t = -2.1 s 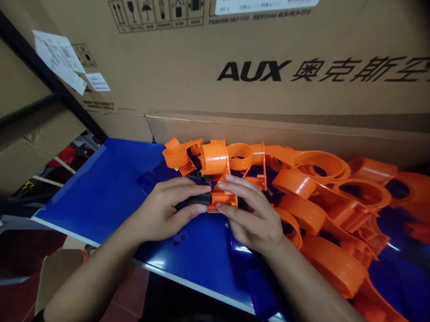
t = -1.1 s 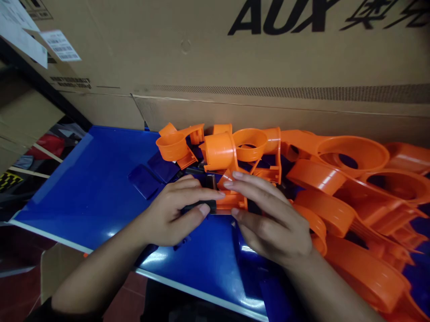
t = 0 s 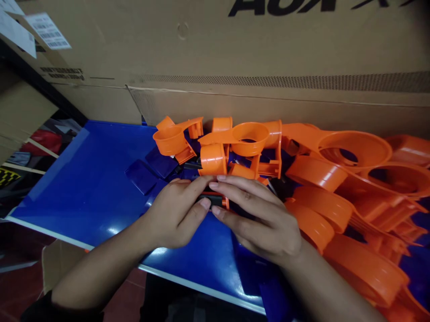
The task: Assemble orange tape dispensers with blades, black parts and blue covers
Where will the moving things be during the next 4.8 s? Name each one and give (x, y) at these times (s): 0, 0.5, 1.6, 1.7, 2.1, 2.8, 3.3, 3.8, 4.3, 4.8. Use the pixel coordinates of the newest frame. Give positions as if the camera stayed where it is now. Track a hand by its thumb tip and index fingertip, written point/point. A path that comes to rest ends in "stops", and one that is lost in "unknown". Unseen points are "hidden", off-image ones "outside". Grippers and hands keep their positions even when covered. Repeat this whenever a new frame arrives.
black roller: (212, 201) (210, 201) (186, 170) (186, 172) (188, 191) (211, 203) stops
left hand: (212, 203)/(224, 186) (210, 198)/(215, 199) (183, 172)/(189, 167) (182, 175)/(194, 158) (190, 186)/(183, 174) (207, 205)/(205, 193) (209, 202)/(209, 193) stops
right hand: (216, 206)/(215, 212) (216, 208)/(211, 214) (220, 207)/(218, 216) (220, 207)/(219, 215) (225, 207)/(221, 217) (221, 207)/(216, 213) (216, 206)/(212, 207) (215, 208)/(210, 191) (216, 209)/(213, 185) (215, 210)/(212, 185)

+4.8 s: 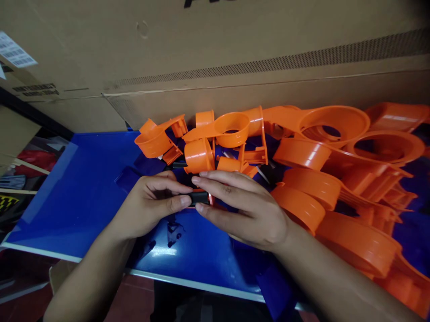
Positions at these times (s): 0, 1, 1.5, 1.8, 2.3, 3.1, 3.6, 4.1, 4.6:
black roller: (198, 199) (201, 192) (204, 192) (208, 187) (211, 187) (211, 183) (208, 187) (215, 187) (218, 185)
small blue cover plate: hidden hidden hidden hidden hidden hidden hidden (164, 179) (182, 183)
left hand: (193, 200)/(193, 192) (195, 208)/(193, 186) (198, 216)/(193, 189) (197, 208)/(194, 196) (199, 206)/(201, 201) (174, 216)/(173, 205) (168, 212)/(164, 216) (174, 186)/(177, 164) (180, 193)/(184, 163)
right hand: (201, 205)/(192, 181) (211, 200)/(197, 198) (211, 198)/(202, 196) (213, 196)/(209, 194) (212, 196)/(205, 194) (211, 192)/(206, 184) (210, 196)/(206, 195) (215, 194)/(214, 193) (217, 193)/(219, 188)

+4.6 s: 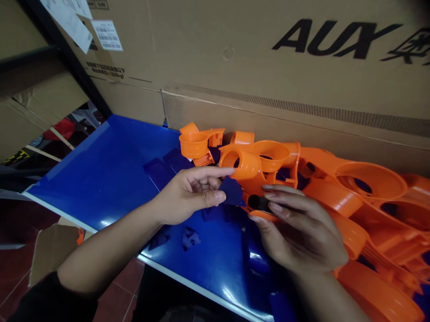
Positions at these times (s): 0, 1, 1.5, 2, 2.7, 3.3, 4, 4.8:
orange tape dispenser frame: (248, 177) (247, 179) (258, 184) (268, 189) (256, 182) (245, 183) (243, 185) (265, 186)
black roller: (259, 203) (248, 212) (256, 205) (257, 210) (266, 203) (261, 197) (269, 185) (293, 184)
small blue cover plate: (230, 191) (223, 193) (221, 190) (212, 185) (222, 190) (224, 193) (224, 185) (289, 140)
left hand: (230, 199)/(234, 173) (228, 199)/(219, 185) (221, 191)/(220, 178) (216, 187)/(209, 175) (225, 193)/(221, 175) (228, 195)/(214, 183) (228, 186)/(215, 177) (301, 138)/(284, 118)
right hand: (251, 209)/(267, 205) (254, 212)/(254, 220) (241, 215)/(306, 189) (248, 212)/(269, 188) (247, 214)/(310, 195) (248, 209)/(273, 199) (257, 202)/(280, 187) (284, 202)/(313, 191)

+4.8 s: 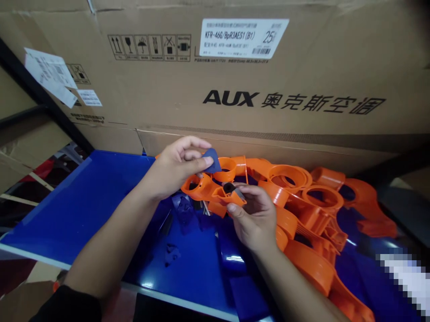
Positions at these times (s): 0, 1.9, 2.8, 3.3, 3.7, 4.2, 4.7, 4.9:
orange tape dispenser frame: (214, 192) (215, 144) (210, 153) (203, 159) (203, 158) (205, 158) (198, 151) (197, 152)
black roller: (229, 188) (240, 119) (219, 133) (213, 140) (211, 142) (212, 143) (215, 144) (211, 145)
small blue cover plate: (212, 161) hidden (188, 144) (196, 142) (194, 141) (195, 144) (184, 135) (185, 136)
left hand: (215, 160)/(208, 148) outside (182, 133)/(170, 126) (197, 137)/(190, 131) (198, 136)/(190, 131) (195, 139)/(189, 132) (183, 129)/(177, 124) (182, 130)/(179, 124)
right hand: (226, 202)/(240, 190) (240, 136)/(254, 123) (220, 150)/(231, 133) (213, 157)/(222, 139) (212, 159)/(221, 140) (213, 159)/(224, 138) (213, 160)/(226, 141) (210, 160)/(221, 141)

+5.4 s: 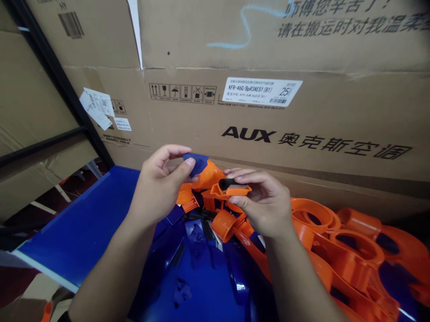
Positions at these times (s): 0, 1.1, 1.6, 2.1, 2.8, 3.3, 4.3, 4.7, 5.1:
orange tape dispenser frame: (215, 180) (219, 171) (220, 169) (217, 162) (229, 166) (229, 167) (237, 167) (235, 172) (234, 174)
black roller: (228, 184) (214, 190) (216, 187) (213, 183) (212, 183) (214, 187) hidden hidden hidden
small blue cover plate: (196, 164) (204, 173) (198, 170) (196, 166) (199, 165) (203, 166) (211, 167) (208, 167) (209, 172)
left hand: (197, 157)/(190, 151) (200, 171)/(212, 165) (199, 169)/(206, 164) (197, 168)/(200, 162) (202, 163)/(203, 158) (202, 166)/(208, 161) (209, 165)/(208, 158) (206, 164)/(206, 160) (208, 168)/(210, 164)
right hand: (225, 198)/(237, 184) (219, 199)/(216, 195) (212, 193)/(253, 156) (210, 205)/(223, 154) (231, 175)/(228, 155) (227, 179)/(228, 157) (230, 173)/(240, 159) (230, 176)/(237, 165) (234, 177)/(238, 168)

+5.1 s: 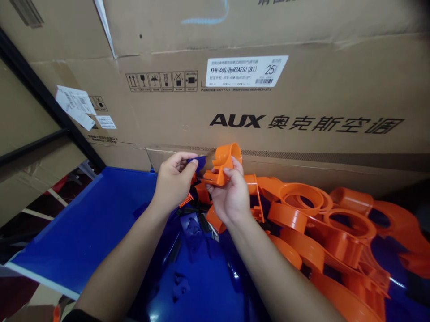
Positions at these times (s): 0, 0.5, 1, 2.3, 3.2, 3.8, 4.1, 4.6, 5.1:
orange tape dispenser frame: (224, 164) (223, 163) (219, 170) (207, 172) (224, 289) (235, 306) (251, 318) (271, 305) (277, 313)
small blue cover plate: (198, 164) (202, 167) (208, 167) (182, 184) outside outside outside outside outside
left hand: (197, 159)/(199, 156) (203, 166)/(205, 161) (207, 166)/(208, 162) (192, 181)/(182, 169) outside/(186, 307) outside (205, 319)/(204, 309) (210, 283)/(209, 268) (193, 185)/(194, 180)
right hand: (223, 167)/(227, 157) (226, 167)/(229, 156) (228, 171)/(230, 156) (223, 172)/(218, 158) outside/(226, 281) outside/(250, 310) outside outside outside

